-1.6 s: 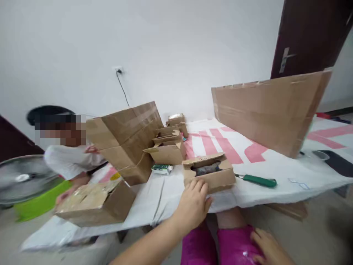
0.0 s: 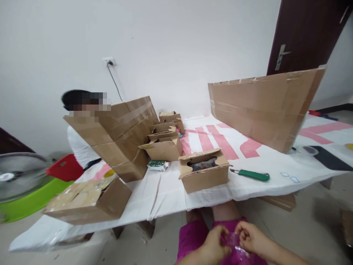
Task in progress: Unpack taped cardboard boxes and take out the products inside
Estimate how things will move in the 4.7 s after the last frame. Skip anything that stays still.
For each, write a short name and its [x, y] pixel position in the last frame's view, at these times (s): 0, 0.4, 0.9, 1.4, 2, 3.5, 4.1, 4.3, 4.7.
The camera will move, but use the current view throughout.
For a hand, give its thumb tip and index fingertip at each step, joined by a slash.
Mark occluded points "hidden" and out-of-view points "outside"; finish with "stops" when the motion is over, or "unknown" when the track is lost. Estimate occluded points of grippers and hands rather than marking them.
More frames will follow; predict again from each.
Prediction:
open brown cardboard box: [204, 172] [204, 172] [206, 174] [207, 175] [188, 178] [218, 193] [217, 201] [205, 189] [173, 171]
colorful printed snack bag: [203, 165] [203, 165] [203, 165] [203, 165] hidden [201, 191] [194, 207] [196, 182] [222, 177]
left hand: [232, 253]/[229, 237] [184, 191]/[184, 186] [184, 193]/[190, 188] [183, 195]/[186, 191] [155, 171]/[157, 171] [188, 211]/[186, 199] [198, 215]/[179, 181] [188, 207]/[169, 178] [161, 188]/[145, 174]
right hand: [240, 246]/[239, 239] [260, 255]/[253, 248] [254, 241]/[246, 236] unknown

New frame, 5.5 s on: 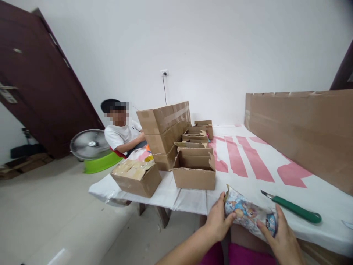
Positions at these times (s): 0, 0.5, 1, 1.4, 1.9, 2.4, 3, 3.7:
open brown cardboard box: [194, 170] [194, 170] [194, 170] [194, 170] [194, 170] [194, 154] [195, 146] [196, 144]
colorful printed snack bag: [249, 213] [254, 193] [254, 178] [208, 187] [190, 185] [188, 171] [190, 161] [192, 156]
left hand: [234, 216]/[224, 193] [242, 196]/[235, 184] [247, 182]/[240, 172] [199, 190]/[194, 184] [195, 193]/[192, 180] [195, 179]/[193, 164] [198, 167]/[195, 154] [200, 162]/[195, 151]
right hand: [259, 219]/[276, 203] [264, 190]/[275, 177] [265, 174]/[267, 169] [223, 189]/[222, 178] [222, 189]/[220, 186] [223, 192]/[221, 190] stops

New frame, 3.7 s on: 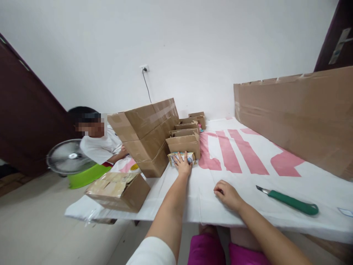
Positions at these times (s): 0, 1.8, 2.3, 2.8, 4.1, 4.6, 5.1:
cardboard box with shiny tape: [119, 191] [214, 186] [215, 187] [218, 189] stops
green utility knife: [289, 201] [289, 201] [289, 201] hidden [259, 204] [268, 209] [280, 202]
left hand: [191, 163]/[185, 152] [194, 196]/[189, 185] [196, 196]/[191, 190] [197, 197]/[192, 187] [199, 199]/[194, 188] [199, 201]/[194, 190] [198, 202]/[193, 191]

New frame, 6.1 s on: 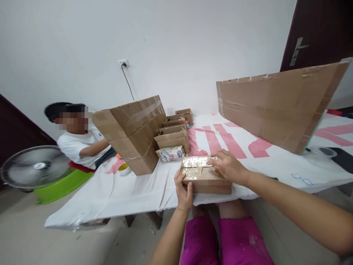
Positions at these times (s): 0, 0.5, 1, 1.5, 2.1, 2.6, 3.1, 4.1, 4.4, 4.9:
left hand: [189, 182]/[185, 174] [189, 183]/[186, 174] [190, 183]/[186, 174] [191, 177]/[187, 169] [214, 164]/[216, 167] [218, 164]/[218, 167] [216, 182]/[218, 181] [211, 188]/[213, 185] [197, 164]/[200, 161] [199, 160]/[203, 163]
right hand: [216, 165]/[209, 163] [217, 164]/[214, 167] [224, 164]/[220, 168] [226, 165]/[222, 166] [230, 158]/[226, 158] [248, 185]/[251, 188] [254, 237]/[254, 234] [255, 237]/[248, 233] [252, 236]/[246, 234] [252, 227]/[248, 226]

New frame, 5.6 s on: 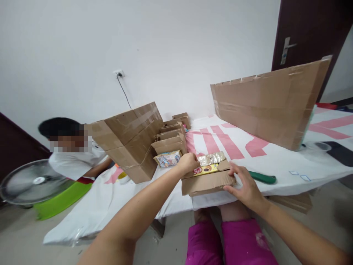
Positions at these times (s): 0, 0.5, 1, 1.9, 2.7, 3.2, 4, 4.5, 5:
green utility knife: [259, 177] [259, 177] [256, 175] [217, 158] [213, 159] [213, 158] [223, 160] [233, 154] [253, 176]
left hand: [198, 164]/[196, 164] [193, 160]/[195, 159] [192, 170]/[188, 158] [187, 170]/[188, 162] [187, 171]/[188, 162] [187, 171]/[189, 163] [196, 173]/[193, 160] stops
right hand: [225, 184]/[227, 165] [230, 186]/[226, 186] [243, 174]/[240, 169] [219, 163]/[211, 162] [218, 160]/[210, 161] [217, 159]/[210, 160] [229, 161]/[219, 162] [237, 156]/[230, 152] [232, 157]/[231, 158]

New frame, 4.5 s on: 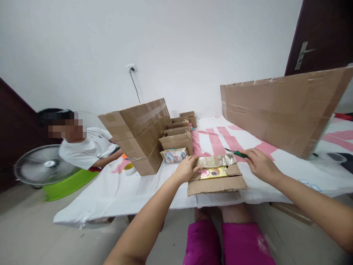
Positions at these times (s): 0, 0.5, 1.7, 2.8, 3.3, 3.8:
green utility knife: [243, 155] [261, 182] stops
left hand: [202, 167]/[201, 158] [202, 169]/[201, 159] [203, 171]/[200, 161] [201, 166]/[199, 157] [195, 155]/[193, 153] [202, 177]/[202, 159]
right hand: [246, 158]/[239, 153] [240, 159]/[239, 160] [214, 164]/[211, 162] [260, 242]/[251, 243] unknown

